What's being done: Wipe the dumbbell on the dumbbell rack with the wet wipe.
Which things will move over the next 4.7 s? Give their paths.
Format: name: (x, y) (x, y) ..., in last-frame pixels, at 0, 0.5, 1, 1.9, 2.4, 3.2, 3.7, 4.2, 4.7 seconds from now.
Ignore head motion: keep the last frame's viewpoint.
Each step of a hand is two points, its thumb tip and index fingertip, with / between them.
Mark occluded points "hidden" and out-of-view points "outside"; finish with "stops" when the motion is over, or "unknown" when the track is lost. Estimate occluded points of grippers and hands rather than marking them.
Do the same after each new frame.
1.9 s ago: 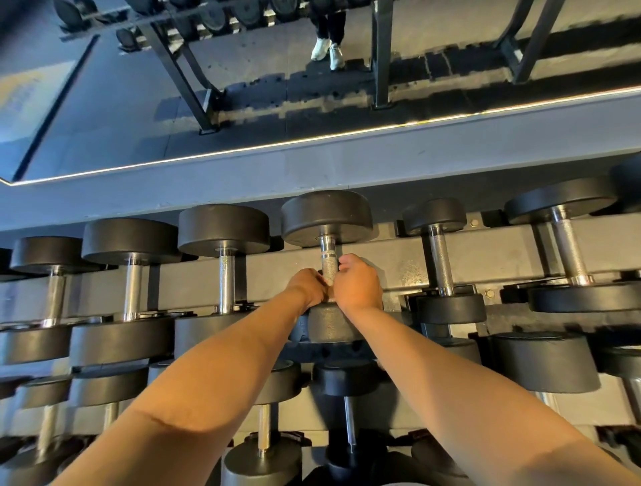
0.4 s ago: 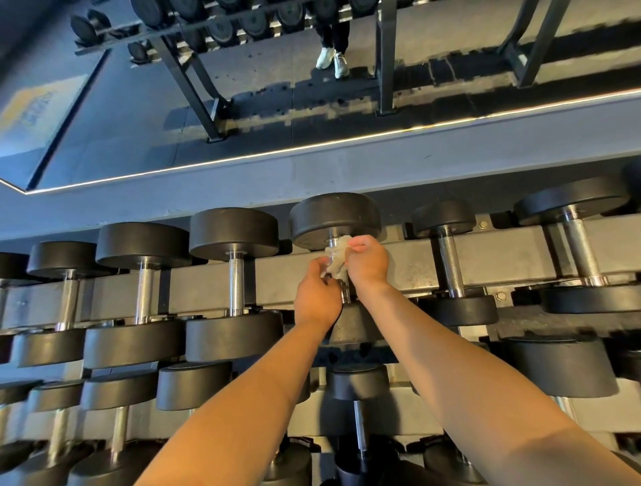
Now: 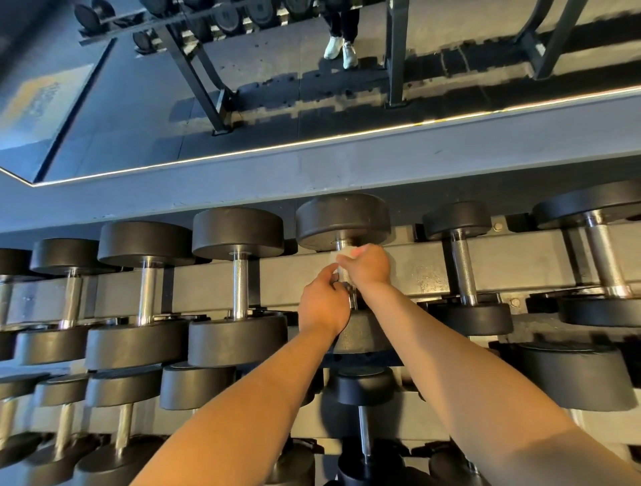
white wet wipe: (347, 255) (339, 250) (355, 246) (345, 270) (347, 271) (333, 276) (335, 266) (342, 290) (340, 251)
left hand: (336, 279)/(336, 260) (337, 276)/(341, 265) (336, 276)/(341, 264) (333, 277)/(338, 263) (332, 277)/(334, 263) (315, 286)/(321, 272) (315, 290)/(320, 272) (321, 287)/(326, 273) (337, 253)/(341, 254)
right hand: (339, 256)/(351, 253) (340, 247)/(341, 251) (353, 250)/(346, 251) (336, 265)/(343, 268) (356, 269)/(353, 266) (339, 284)/(331, 284) (351, 273)/(335, 270) (344, 298)/(339, 300) (342, 278)/(341, 263)

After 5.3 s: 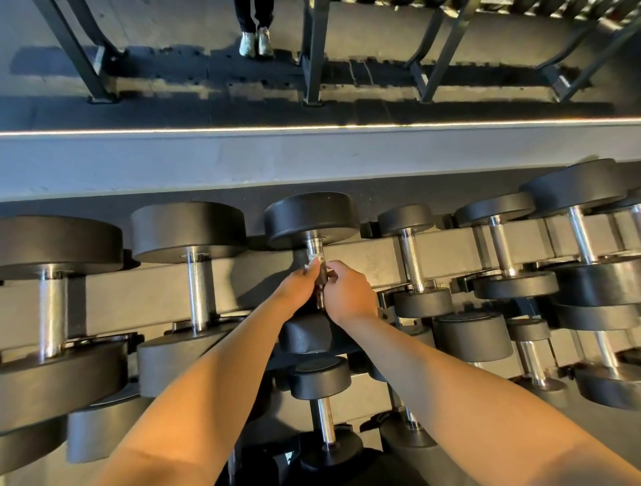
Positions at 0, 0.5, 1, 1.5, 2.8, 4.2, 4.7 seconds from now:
white wet wipe: (319, 267) (317, 271) (315, 279) (319, 266) (317, 256) (311, 396) outside
left hand: (318, 259)/(327, 271) (310, 266)/(321, 266) (313, 270)/(311, 275) (325, 269)/(312, 268) (325, 288)/(326, 271) (312, 416)/(325, 423) outside
right hand: (333, 275)/(323, 263) (335, 280)/(324, 282) (343, 276)/(334, 264) (345, 273)/(333, 267) (320, 253)/(320, 251) (311, 400)/(304, 402) outside

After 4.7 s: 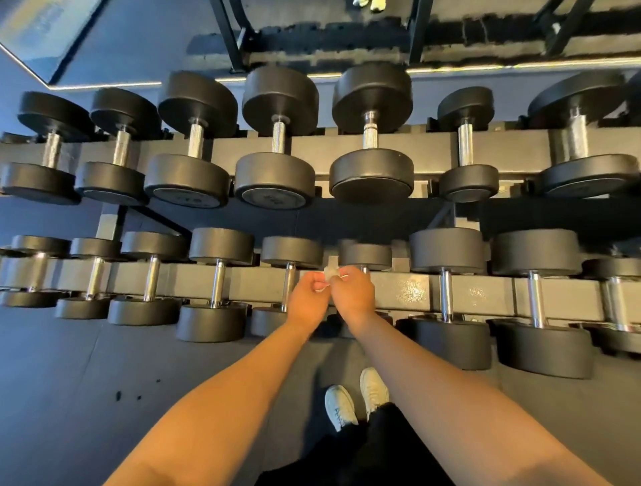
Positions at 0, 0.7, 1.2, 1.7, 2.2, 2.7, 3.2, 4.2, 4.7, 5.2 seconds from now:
white wet wipe: (330, 275) (356, 274) (363, 283) (367, 278) (366, 301) (370, 289) (365, 275) (364, 275) (366, 290) (371, 273)
left hand: (327, 286)/(329, 283) (356, 278)/(357, 275) (361, 285)/(359, 288) (363, 276)/(362, 278) (363, 313)/(363, 311) (365, 299)/(366, 298) (357, 287)/(363, 282) (356, 276)/(360, 268) (350, 307)/(358, 297) (356, 295)/(361, 284)
right hand: (335, 275)/(331, 277) (367, 287)/(363, 284) (372, 290)/(367, 283) (378, 290)/(368, 289) (377, 299)/(372, 291) (382, 297)/(380, 291) (361, 278)/(364, 270) (363, 273)/(367, 273) (368, 293)/(367, 301) (367, 272)/(369, 271)

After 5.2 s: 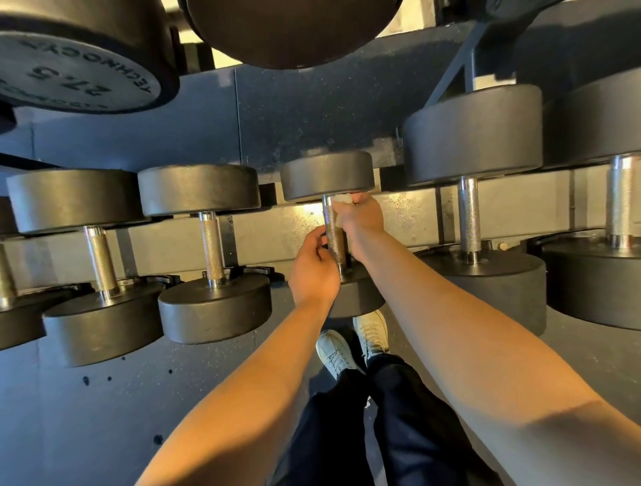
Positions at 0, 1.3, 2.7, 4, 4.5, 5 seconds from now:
white wet wipe: (342, 202) (333, 210) (343, 251) hidden (332, 228) (333, 241)
left hand: (320, 246)/(328, 225) (313, 250)/(321, 229) (313, 264)/(324, 255) (328, 200)/(332, 210) (319, 217)/(321, 219) (344, 238)/(325, 236)
right hand: (334, 202)/(338, 200) (340, 208)/(340, 200) (356, 260)/(361, 257) (346, 223)/(341, 210) (343, 243)/(341, 224) (355, 256)/(345, 244)

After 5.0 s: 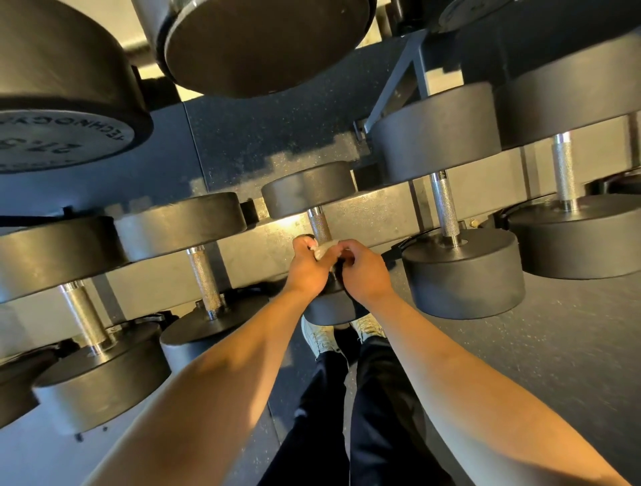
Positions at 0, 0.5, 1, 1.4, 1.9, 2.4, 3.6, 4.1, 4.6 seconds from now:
white wet wipe: (324, 250) (333, 265) (341, 263) (343, 250) hidden hidden outside outside outside
left hand: (334, 245)/(315, 245) (337, 265)/(325, 266) (331, 271)/(334, 264) (326, 280)/(316, 256) (316, 278)/(313, 263) (286, 306)/(293, 296) outside outside outside
right hand: (349, 260)/(336, 250) (346, 271)/(342, 278) (346, 265)/(349, 260) (354, 245)/(346, 240) (342, 266)/(350, 256) (308, 301)/(303, 305) outside outside outside

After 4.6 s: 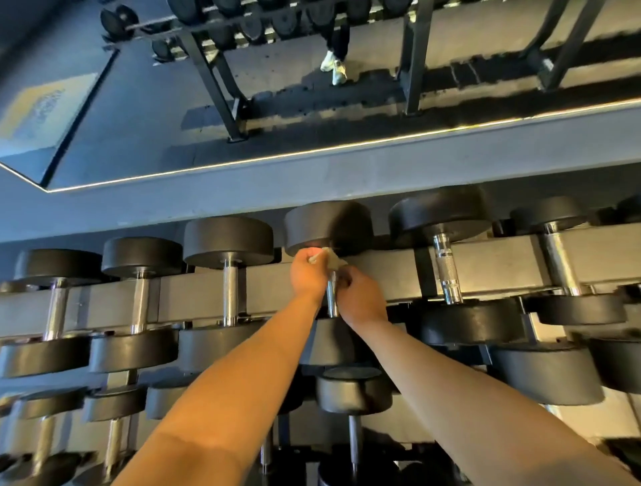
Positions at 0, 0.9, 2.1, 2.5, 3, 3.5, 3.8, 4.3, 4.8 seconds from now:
white wet wipe: (330, 260) (333, 264) (331, 301) (332, 297) (336, 269) (325, 262) (329, 267) (328, 259) (328, 253)
left hand: (325, 252)/(328, 259) (332, 263)/(325, 267) (341, 313)/(330, 308) (329, 300)/(325, 298) (328, 286)/(326, 270) (321, 287)/(328, 269) (321, 285)/(328, 270) (321, 282)/(328, 270) (317, 284)/(315, 271)
right hand: (337, 277)/(331, 275) (341, 277)/(334, 275) (348, 279)/(344, 271) (351, 279)/(342, 276) (347, 261)/(345, 254) (340, 255)/(337, 257) (342, 263)/(338, 268) (321, 258)/(330, 262) (318, 252)/(329, 258)

